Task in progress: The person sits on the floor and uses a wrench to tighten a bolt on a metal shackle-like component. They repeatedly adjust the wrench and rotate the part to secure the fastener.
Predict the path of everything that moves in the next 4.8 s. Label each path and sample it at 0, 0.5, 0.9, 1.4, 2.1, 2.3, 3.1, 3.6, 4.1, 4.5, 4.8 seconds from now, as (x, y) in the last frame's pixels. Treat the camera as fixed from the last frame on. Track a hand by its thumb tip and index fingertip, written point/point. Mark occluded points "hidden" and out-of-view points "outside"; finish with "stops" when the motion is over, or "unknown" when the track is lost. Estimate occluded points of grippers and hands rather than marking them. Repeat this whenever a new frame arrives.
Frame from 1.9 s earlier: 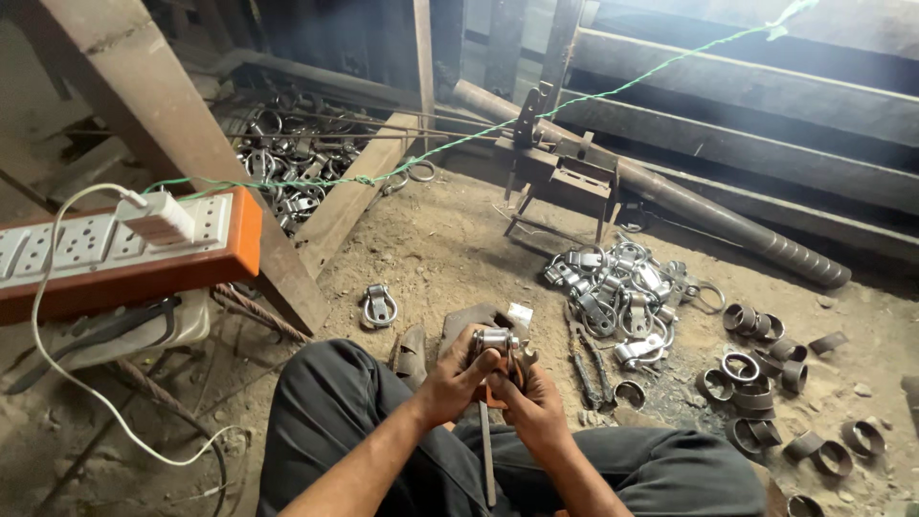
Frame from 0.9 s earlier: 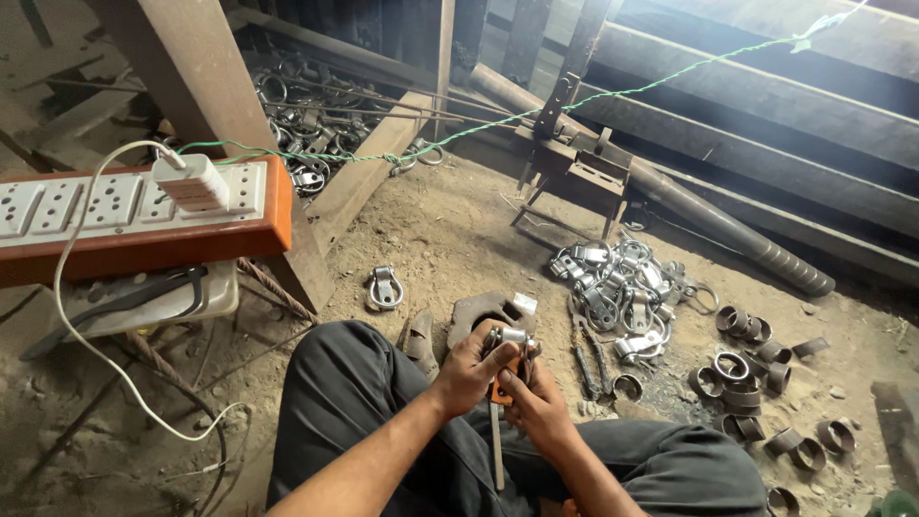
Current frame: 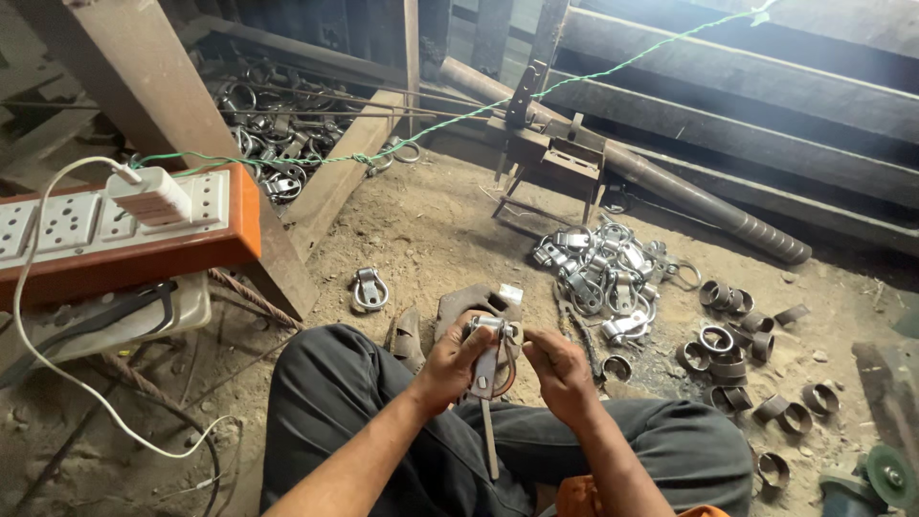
small open-end wrench: (521, 342) (508, 350) (519, 365) (512, 353) (520, 357) (524, 356) (519, 359) (514, 356) (507, 355) stops
left hand: (485, 332)/(499, 327) (495, 337)/(487, 319) (496, 335)/(481, 313) (497, 336)/(487, 320) (504, 348)/(499, 332) (508, 352)/(501, 329) (481, 326)/(502, 342) (480, 322)/(494, 338) (475, 320)/(488, 333) (474, 322)/(486, 336) (473, 320)/(478, 340)
right hand: (525, 346)/(519, 330) (514, 350)/(496, 338) (526, 351)/(505, 351) (520, 351)/(500, 351) (499, 358)/(493, 346) (506, 359)/(503, 341) (512, 355)/(511, 343) (508, 361)/(502, 340) (501, 356)/(507, 320) (499, 357)/(514, 355) (497, 358)/(509, 367)

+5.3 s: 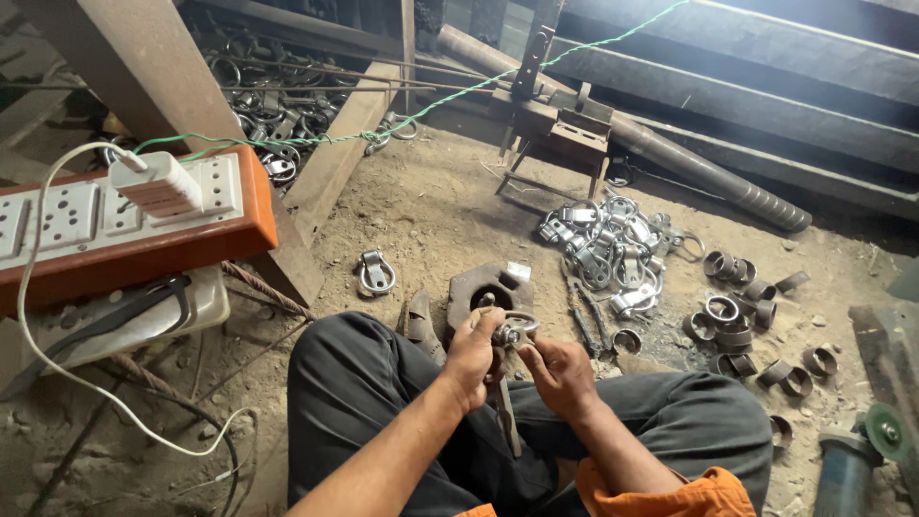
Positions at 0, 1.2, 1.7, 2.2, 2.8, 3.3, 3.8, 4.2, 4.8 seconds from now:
steel shackle assembly with long stem: (511, 333) (518, 333) (506, 324) (491, 307) (506, 308) stops
small open-end wrench: (527, 343) (535, 345) (518, 341) (502, 343) (524, 331) (513, 334) (530, 337) (536, 335) (530, 340)
dark steel spanner: hidden (493, 401) (491, 387) (491, 383) (500, 378) (492, 380) hidden hidden hidden
left hand: (496, 312)/(504, 315) (510, 311)/(519, 329) (493, 302)/(503, 318) (487, 299)/(496, 303) (483, 293)/(495, 308) (491, 295)/(499, 310) (521, 320)/(516, 297) (533, 336)/(532, 297) (532, 337)/(531, 320)
right hand: (519, 345)/(531, 357) (528, 349)/(549, 357) (515, 341)/(526, 363) (513, 337)/(518, 376) (524, 334)/(538, 352) (515, 338)/(521, 363) (531, 338)/(533, 362) (540, 338)/(521, 349) (536, 342)/(526, 366)

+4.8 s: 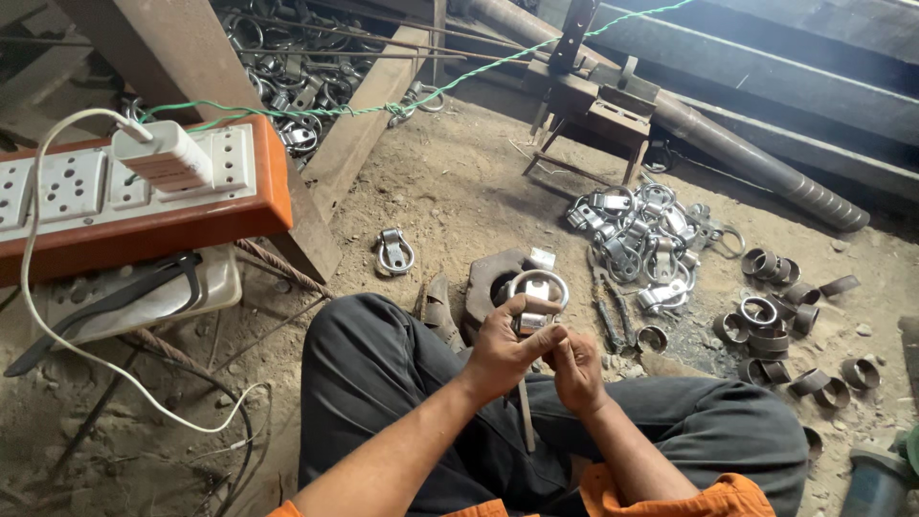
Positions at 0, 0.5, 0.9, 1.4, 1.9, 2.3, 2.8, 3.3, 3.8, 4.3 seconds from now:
steel shackle assembly with long stem: (534, 306) (530, 305) (526, 307) (523, 289) (511, 282) (524, 290) (521, 295) (517, 295) (517, 288) (508, 283)
small open-end wrench: (553, 333) (547, 336) (539, 334) (541, 341) (542, 325) (540, 323) (537, 329) (536, 327) (528, 332) (542, 326)
left hand: (557, 333)/(556, 314) (541, 319)/(546, 313) (525, 303)/(538, 317) (533, 304)/(533, 304) (507, 285)/(521, 294) (529, 303)/(534, 306) (533, 311)/(528, 288) (536, 308)/(533, 295) (521, 298)/(528, 291) (502, 284)/(521, 289)
right hand: (559, 336)/(546, 360) (552, 339)/(547, 363) (545, 338)/(538, 365) (549, 331)/(536, 372) (549, 334)/(545, 357) (544, 332)/(538, 356) (540, 340)/(537, 357) (537, 338)/(536, 357) (535, 340)/(528, 377) (549, 335)/(549, 361)

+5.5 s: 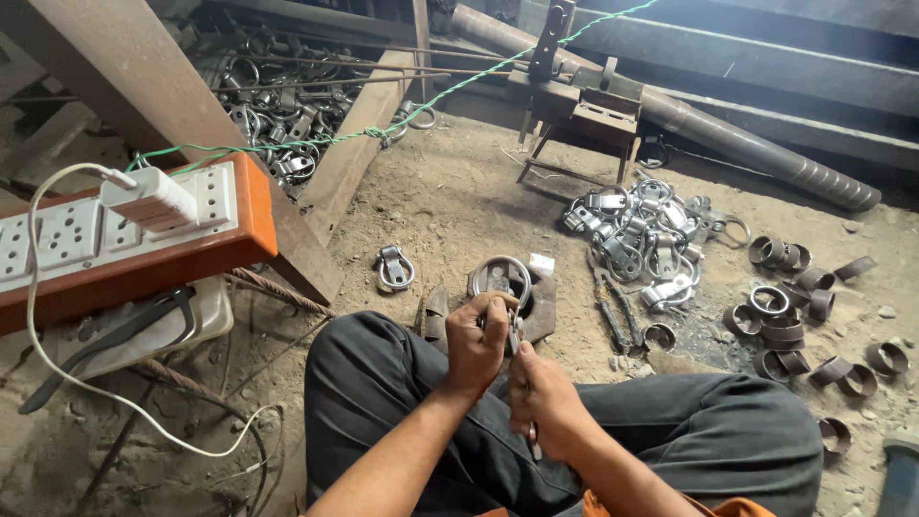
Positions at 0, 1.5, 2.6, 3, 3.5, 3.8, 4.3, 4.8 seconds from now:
steel shackle assembly with long stem: (501, 293) (520, 316) (518, 308) (512, 305) (511, 308) (509, 309) (511, 300) (506, 299)
small open-end wrench: (515, 337) (532, 338) (532, 326) (522, 325) (520, 330) (515, 334) (524, 335) (528, 329)
right hand: (526, 346)/(526, 381) (531, 341)/(541, 354) (532, 330)/(545, 343) (523, 329)/(527, 339) (519, 333)/(517, 354) (519, 341)/(518, 373) (529, 341)/(523, 366) (529, 336)/(529, 346)

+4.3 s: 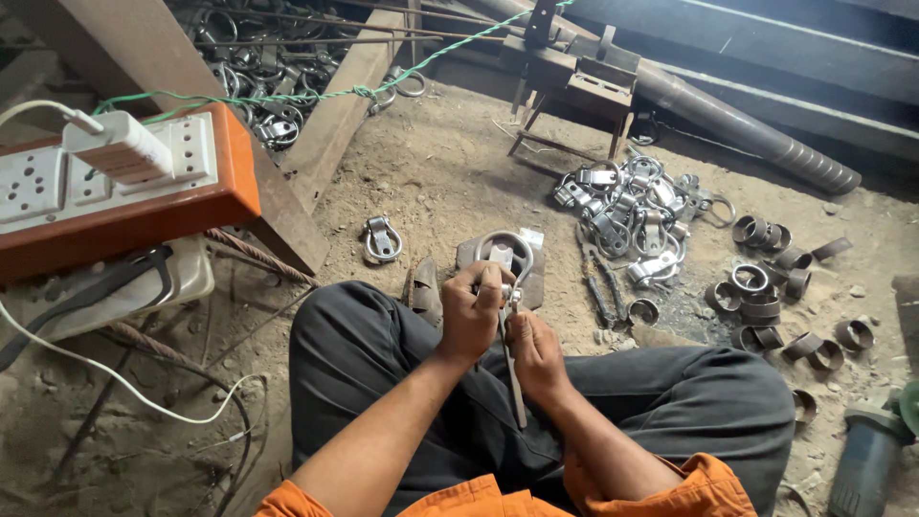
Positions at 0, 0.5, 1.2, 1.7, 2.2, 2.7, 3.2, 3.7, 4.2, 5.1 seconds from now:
steel shackle assembly with long stem: (504, 271) (498, 270) (516, 295) (508, 290) (503, 270) (492, 267) (514, 287) (505, 280) (501, 269) (500, 272)
left hand: (492, 267)/(508, 281) (480, 259)/(500, 276) (500, 277)/(516, 290) (489, 271)/(505, 289) (485, 259)/(504, 274) (469, 253)/(488, 272) (493, 269)/(508, 285) (480, 260)/(502, 281) (492, 270)/(507, 282) (532, 290)/(516, 253)
right hand: (519, 313)/(512, 339) (520, 308)/(519, 319) (528, 314)/(547, 325) (516, 313)/(527, 337) (516, 317)/(506, 349) (524, 318)/(527, 345) (523, 313)/(538, 324) (512, 313)/(511, 349) (534, 305)/(514, 319) (524, 304)/(518, 307)

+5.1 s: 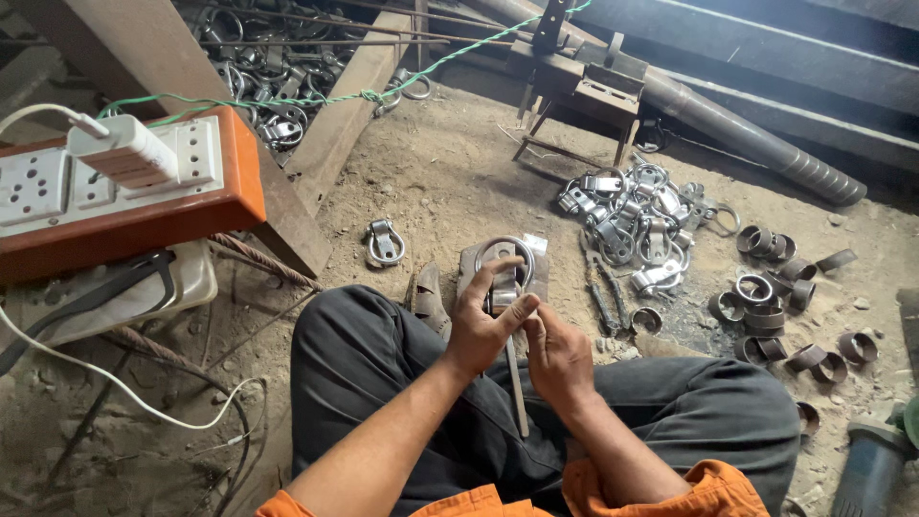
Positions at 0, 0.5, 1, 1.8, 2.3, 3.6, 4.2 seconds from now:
steel shackle assembly with long stem: (505, 280) (504, 278) (506, 281) (506, 282) (500, 280) (530, 315) (521, 310)
dark steel spanner: hidden hidden hidden hidden (495, 358) (487, 382) (490, 382)
left hand: (537, 299)/(521, 261) (529, 292)/(523, 265) (519, 294)/(489, 241) (525, 294)/(507, 255) (495, 274)/(504, 267) (522, 300)/(538, 311) (507, 294)/(528, 301)
right hand: (529, 313)/(522, 315) (531, 314)/(519, 319) (526, 317)/(520, 330) (526, 324)/(508, 352) (529, 315)/(530, 338) (532, 340)/(551, 343) (525, 335)/(547, 354)

